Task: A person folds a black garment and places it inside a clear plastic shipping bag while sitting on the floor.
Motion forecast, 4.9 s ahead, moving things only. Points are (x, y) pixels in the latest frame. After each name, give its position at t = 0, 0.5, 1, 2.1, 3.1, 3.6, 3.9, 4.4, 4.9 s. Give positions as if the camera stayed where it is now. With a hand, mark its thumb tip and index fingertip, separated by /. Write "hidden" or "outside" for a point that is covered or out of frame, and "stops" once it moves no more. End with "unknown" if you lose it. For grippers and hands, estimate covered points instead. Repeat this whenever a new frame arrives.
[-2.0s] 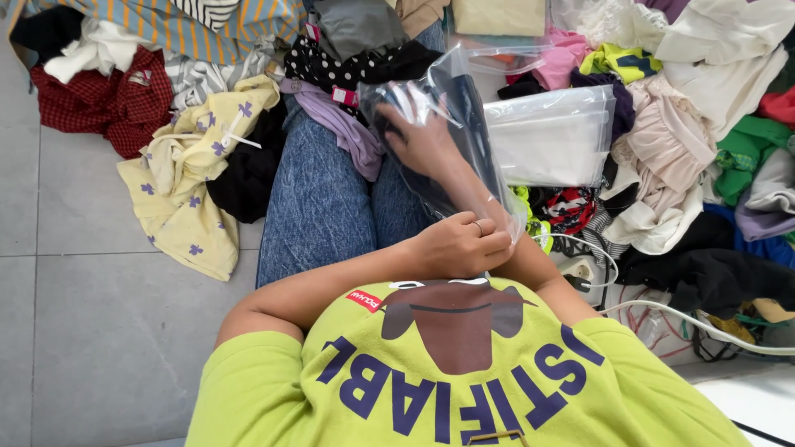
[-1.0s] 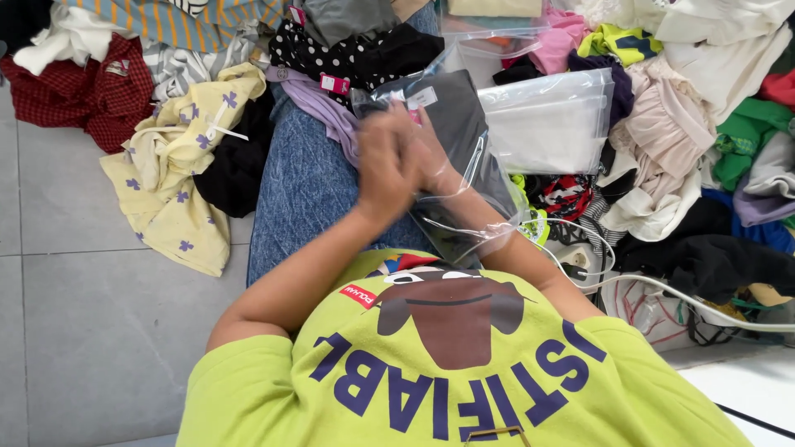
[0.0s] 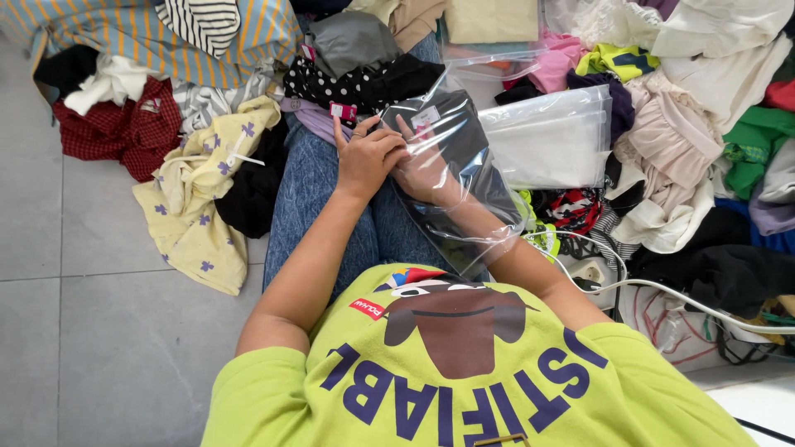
clear plastic zip bag: (450, 171) (449, 168) (447, 170) (440, 169) (397, 121) (395, 138) (397, 157) (407, 149) (414, 137)
folded black garment: (450, 169) (449, 165) (447, 167) (440, 167) (397, 117) (393, 133) (398, 150) (405, 144) (406, 133)
left hand: (410, 151)/(402, 144) (418, 147)/(410, 142) (335, 115)/(339, 111) (372, 129)/(372, 125) (362, 116)/(389, 125) (366, 142)/(377, 148) (405, 160)/(346, 127) (465, 209)/(469, 211) (493, 209)/(497, 212)
right hand: (389, 166)/(385, 146) (391, 169)/(376, 133) (382, 167)/(374, 128) (390, 173)/(379, 138) (390, 180)/(386, 143) (428, 165)/(455, 131) (407, 213)/(434, 177) (431, 196)/(439, 148) (424, 131)/(452, 94)

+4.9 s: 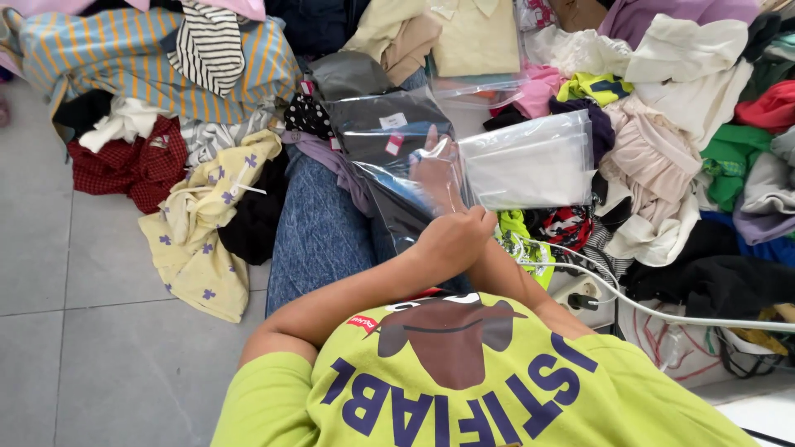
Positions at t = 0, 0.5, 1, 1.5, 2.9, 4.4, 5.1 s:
clear plastic zip bag: (400, 164) (409, 177) (411, 171) (408, 164) (413, 172) (352, 174) (318, 183)
folded black garment: (395, 161) (401, 173) (403, 169) (401, 163) (409, 169) (350, 172) (316, 181)
left hand: (476, 227)/(480, 229) (489, 229)/(492, 230) (486, 232)/(489, 235) (486, 234)/(492, 235) (445, 243)/(445, 245) (314, 187)/(322, 186) (305, 207)/(308, 199)
right hand: (411, 158)/(436, 124) (411, 148)/(423, 124) (420, 140)/(411, 122) (408, 127)/(431, 99) (385, 180)/(400, 147) (406, 215)/(421, 180) (460, 201)/(449, 193)

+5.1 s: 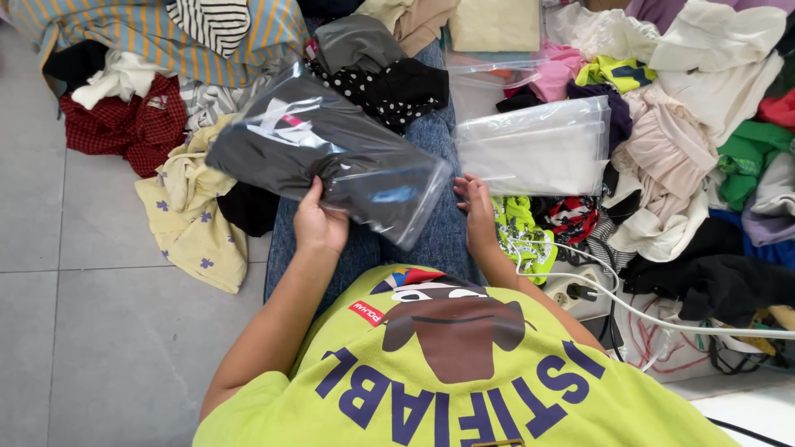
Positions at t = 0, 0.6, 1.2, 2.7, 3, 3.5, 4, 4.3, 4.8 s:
clear plastic zip bag: (330, 154) (348, 176) (360, 169) (355, 170) (474, 126) (466, 132) (419, 146) (424, 136) (432, 135)
folded black garment: (328, 151) (343, 176) (355, 169) (350, 170) (469, 126) (461, 132) (420, 141) (424, 134) (432, 133)
left hand: (316, 178)/(319, 170) (241, 119)/(232, 136) (266, 100)/(272, 109) (280, 164)/(269, 129) (384, 190)/(351, 137) (366, 165)/(350, 98) (436, 184)/(422, 146) (384, 207)/(399, 197) (393, 206)/(396, 206)
right hand: (476, 182)/(465, 173) (418, 176)/(431, 167) (432, 162)/(435, 158) (435, 171)/(451, 178) (552, 145)/(551, 129) (550, 179)/(547, 163) (456, 226)/(456, 228) (488, 205)/(508, 191) (457, 230)/(461, 199)

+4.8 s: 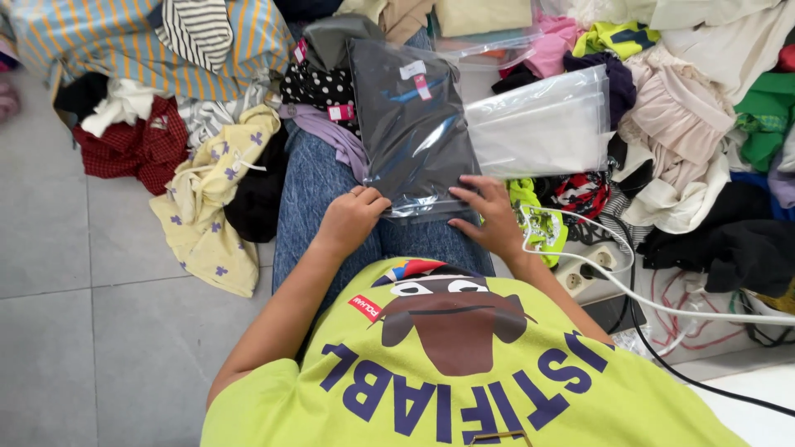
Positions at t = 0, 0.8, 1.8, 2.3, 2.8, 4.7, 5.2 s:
clear plastic zip bag: (412, 129) (411, 131) (398, 148) (384, 138) (307, 102) (293, 127) (293, 115)
folded black garment: (412, 127) (411, 131) (398, 146) (384, 135) (307, 99) (293, 122) (292, 112)
left hand: (382, 205)/(386, 205) (370, 163)/(374, 170) (361, 105)/(341, 121) (345, 114)/(335, 111) (230, 85)/(226, 76) unknown
right hand: (450, 222)/(450, 190) (484, 189)/(473, 184) (453, 182)/(454, 171) (428, 171)/(431, 133) (374, 125)/(369, 81) (364, 150)/(367, 122) (407, 204)/(393, 157)

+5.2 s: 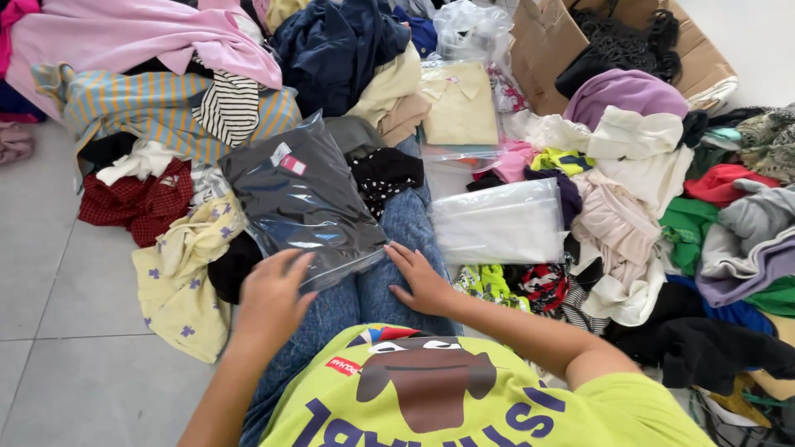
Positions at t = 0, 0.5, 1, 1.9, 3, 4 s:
clear plastic zip bag: (303, 204) (300, 211) (307, 226) (354, 230) (356, 218) (362, 235)
folded black garment: (303, 201) (300, 208) (307, 223) (354, 227) (356, 216) (362, 233)
left hand: (318, 299)/(316, 258) (298, 296)/(305, 286) (322, 305)/(320, 297) (340, 234)/(327, 216) (358, 290)/(361, 284) (390, 157)/(372, 160)
right hand: (392, 288)/(384, 245) (379, 287)/(371, 249) (374, 272)/(372, 271) (389, 291)/(392, 296) (390, 280)/(391, 283) (390, 300)/(395, 299)

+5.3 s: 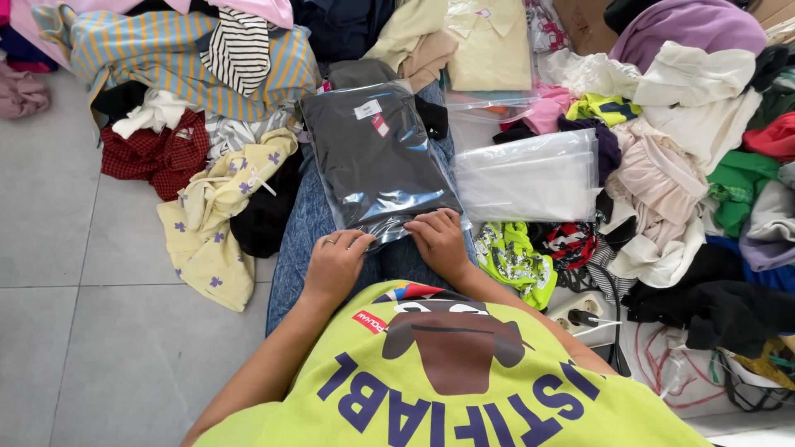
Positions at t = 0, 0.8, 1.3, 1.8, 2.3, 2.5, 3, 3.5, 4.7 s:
clear plastic zip bag: (378, 161) (377, 163) (377, 164) (375, 160) (377, 163) (372, 161) (364, 159) (365, 165) (363, 150)
folded black garment: (378, 159) (377, 160) (377, 162) (375, 157) (377, 160) (372, 159) (364, 157) (365, 162) (363, 145)
left hand: (363, 256)/(371, 238) (377, 256)/(375, 242) (368, 245)/(365, 237) (371, 238)/(371, 236) (359, 243)/(351, 229) (347, 251)/(334, 240) (333, 250)/(328, 239) (337, 268)/(344, 248) (296, 197)/(295, 202)
right hand: (409, 228)/(405, 226) (392, 239)/(391, 239) (386, 249)/(386, 241) (374, 248)/(368, 234) (376, 227)/(371, 218) (384, 217)/(374, 200) (378, 230)/(343, 198) (398, 268)/(385, 244) (446, 184)/(447, 182)

